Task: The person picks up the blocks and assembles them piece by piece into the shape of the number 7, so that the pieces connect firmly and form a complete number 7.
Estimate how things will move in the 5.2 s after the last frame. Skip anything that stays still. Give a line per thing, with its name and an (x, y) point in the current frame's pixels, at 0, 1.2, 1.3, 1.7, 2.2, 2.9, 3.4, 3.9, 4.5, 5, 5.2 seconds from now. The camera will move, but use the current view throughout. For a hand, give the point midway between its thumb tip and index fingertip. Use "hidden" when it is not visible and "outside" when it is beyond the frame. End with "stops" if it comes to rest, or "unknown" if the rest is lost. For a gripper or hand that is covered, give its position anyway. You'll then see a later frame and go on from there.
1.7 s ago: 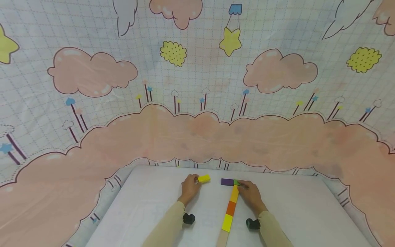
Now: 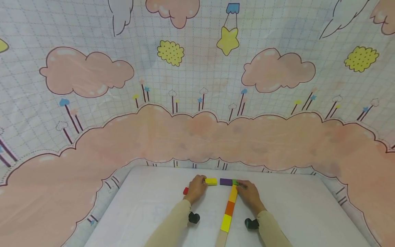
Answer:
left hand: (202, 181) (205, 180) (205, 180) (206, 180) (206, 179) (205, 179) (203, 179) (200, 181) (196, 180) (192, 182) (189, 183)

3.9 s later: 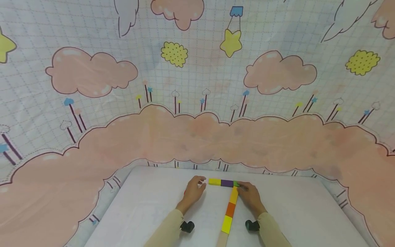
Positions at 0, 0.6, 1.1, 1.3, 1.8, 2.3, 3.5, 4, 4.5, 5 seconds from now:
left hand: (202, 181) (198, 181) (193, 183) (190, 184) (181, 189) (181, 190) (183, 192) (183, 192) (182, 192) (184, 186)

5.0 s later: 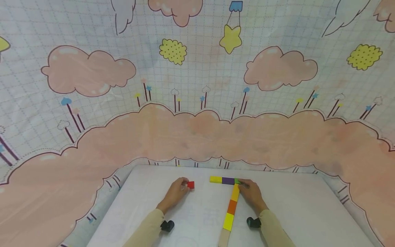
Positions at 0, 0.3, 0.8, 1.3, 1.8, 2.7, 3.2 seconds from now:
small red cube block: (191, 185) (193, 183) (197, 181) (199, 181) (203, 178) (205, 179) (206, 179)
left hand: (185, 185) (187, 183) (191, 181) (194, 181) (197, 179) (200, 179) (201, 179)

